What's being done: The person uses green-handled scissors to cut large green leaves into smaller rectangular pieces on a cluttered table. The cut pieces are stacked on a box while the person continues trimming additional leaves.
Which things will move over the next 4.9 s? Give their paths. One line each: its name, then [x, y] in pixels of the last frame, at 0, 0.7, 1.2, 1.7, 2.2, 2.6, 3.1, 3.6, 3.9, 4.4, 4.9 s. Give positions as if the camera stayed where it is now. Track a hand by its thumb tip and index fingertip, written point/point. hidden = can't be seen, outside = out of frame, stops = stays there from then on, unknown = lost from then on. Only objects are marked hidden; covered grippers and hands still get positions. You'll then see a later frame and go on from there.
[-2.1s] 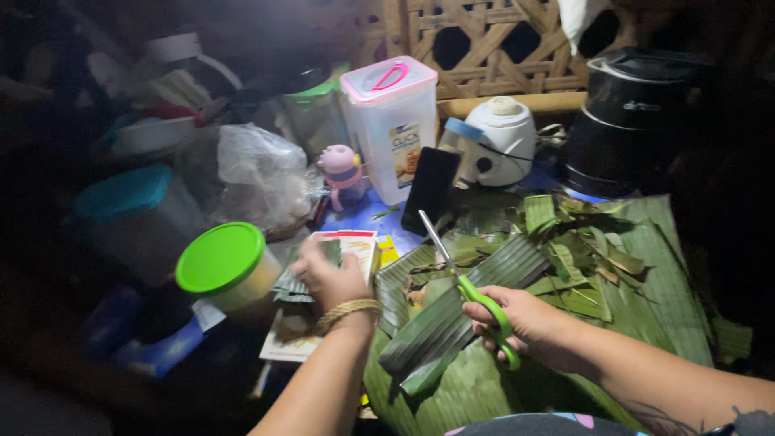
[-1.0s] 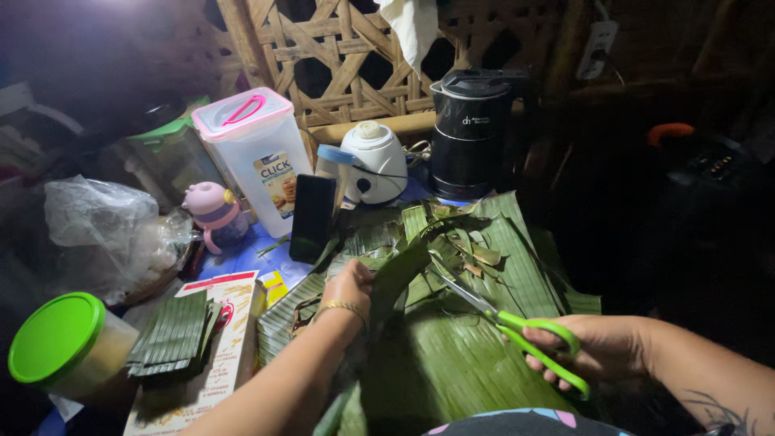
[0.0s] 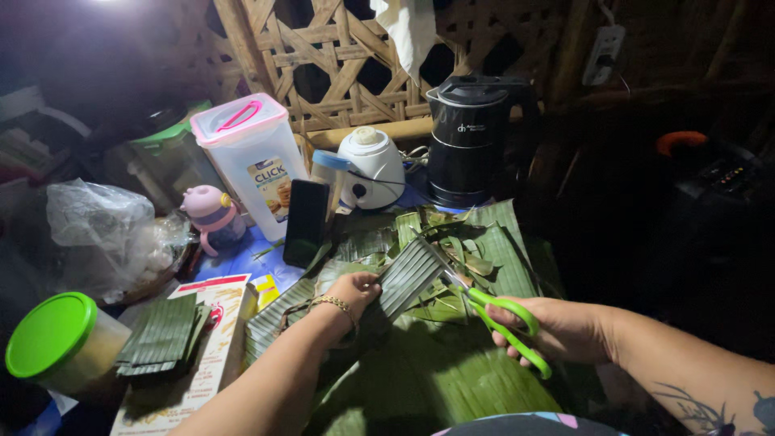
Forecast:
green-handled scissors: [471, 292] [466, 295] [477, 310] [462, 287] [469, 317] [484, 336] [471, 313] [454, 299] [457, 306] [451, 300] [445, 301]
long banana leaf strip: [385, 293] [385, 292] [376, 295] [334, 239] [341, 291] [344, 285] [346, 279] [347, 280] [346, 280] [346, 287] [337, 299]
left hand: [381, 289]/[380, 280] [382, 284]/[384, 277] [374, 284]/[373, 275] [305, 240]/[306, 234] [323, 301]/[327, 298] [325, 295]/[329, 294] [327, 290]/[333, 292] [331, 294]/[337, 295] [332, 292]/[338, 293] [329, 300]/[336, 301] [319, 309]/[326, 310]
right hand: [491, 306]/[487, 324] [479, 314]/[481, 325] [483, 336]/[485, 337] [468, 303]/[471, 315] [485, 327]/[488, 347] [501, 339]/[495, 367] [481, 318]/[494, 353] [458, 301]/[470, 331] [460, 319]/[464, 331] [456, 311]/[464, 328] [451, 311]/[451, 324]

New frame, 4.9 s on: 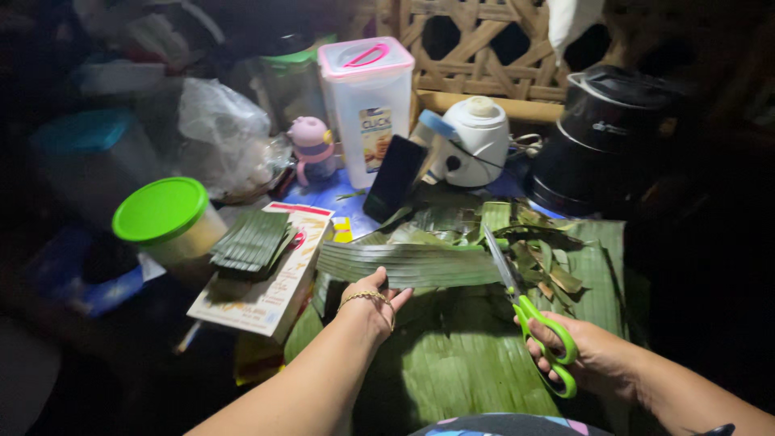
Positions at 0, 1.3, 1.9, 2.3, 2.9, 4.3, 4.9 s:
green-handled scissors: [519, 304] [501, 329] [468, 308] [465, 308] [468, 314] [502, 324] [486, 303]
long banana leaf strip: [406, 265] [380, 239] [402, 258] [400, 260] [386, 268] [425, 229] [432, 254]
left hand: [381, 268]/[387, 272] [359, 246]/[372, 244] [384, 263]/[397, 263] [384, 269]/[399, 275] [370, 276]/[382, 276] [384, 241]/[381, 229] [410, 259]/[406, 247]
right hand: [525, 316]/[517, 328] [527, 342]/[499, 358] [474, 310]/[469, 343] [471, 321]/[466, 336] [470, 326]/[470, 341] [521, 341]/[511, 356] [493, 310]/[488, 337]

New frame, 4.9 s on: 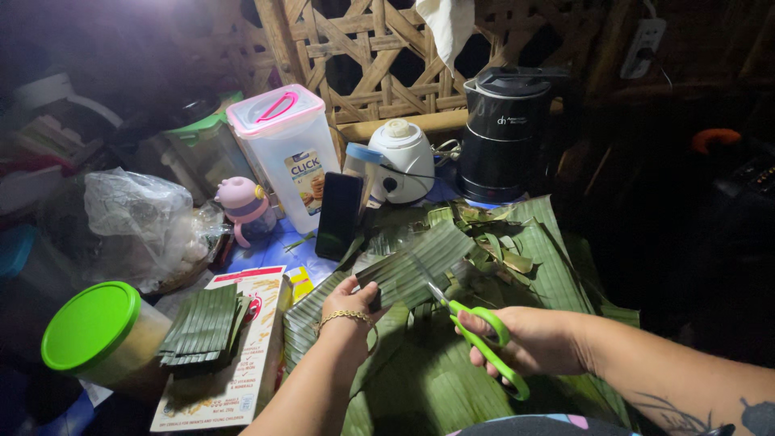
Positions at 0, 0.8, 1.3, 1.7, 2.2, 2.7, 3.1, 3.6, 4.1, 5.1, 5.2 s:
green-handled scissors: [453, 308] [472, 306] [494, 305] [497, 322] [502, 324] [426, 303] [325, 327] [337, 331] [367, 286] [496, 272] [515, 270]
long banana leaf strip: [394, 274] [371, 285] [413, 282] [410, 277] [420, 281] [322, 277] [217, 308] [207, 314] [212, 329] stops
rectangular cut leaf piece: hidden [440, 274] [437, 274] [434, 271] [436, 280] [327, 280] [220, 310] [206, 317] [213, 332] stops
left hand: [374, 285]/[367, 274] [357, 289]/[343, 284] [400, 280]/[362, 286] [405, 286]/[381, 282] [416, 283]/[391, 273] [308, 278]/[276, 267] [204, 302]/[165, 305] [253, 333]/[233, 313] [312, 303]/[288, 272] [372, 356]/[349, 329] [386, 357]/[359, 324]
right hand: [460, 313]/[464, 339] [481, 324]/[477, 335] [501, 327]/[505, 338] [502, 340]/[510, 351] [508, 341]/[518, 355] [433, 320]/[441, 333] [335, 346]/[351, 352] [342, 350]/[353, 357] [373, 316]/[371, 296] [503, 303]/[498, 279] [520, 304]/[515, 281]

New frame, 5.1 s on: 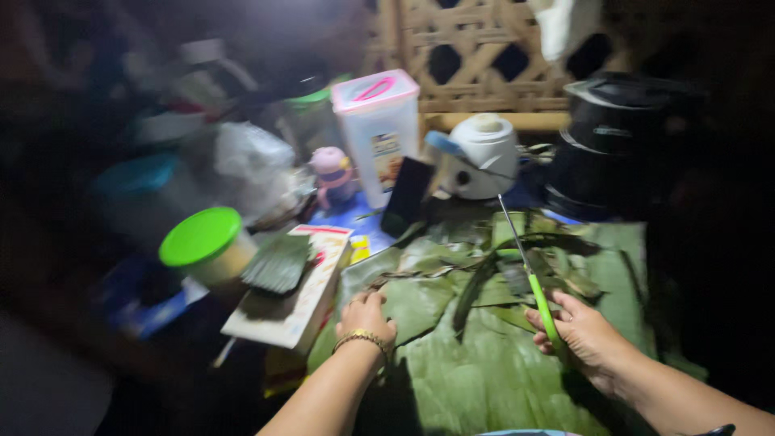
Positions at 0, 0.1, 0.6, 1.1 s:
green-handled scissors: [534, 282] [555, 286] [585, 314] [548, 287]
broad banana leaf piece: [412, 308] [412, 308] [425, 292] [430, 284]
left hand: [394, 325]/[381, 297] [406, 329]/[390, 295] [412, 311]/[407, 294] [431, 296]/[429, 288]
right hand: [531, 313]/[537, 291] [548, 318]/[555, 298] [565, 337]/[598, 325] [543, 320]/[570, 296]

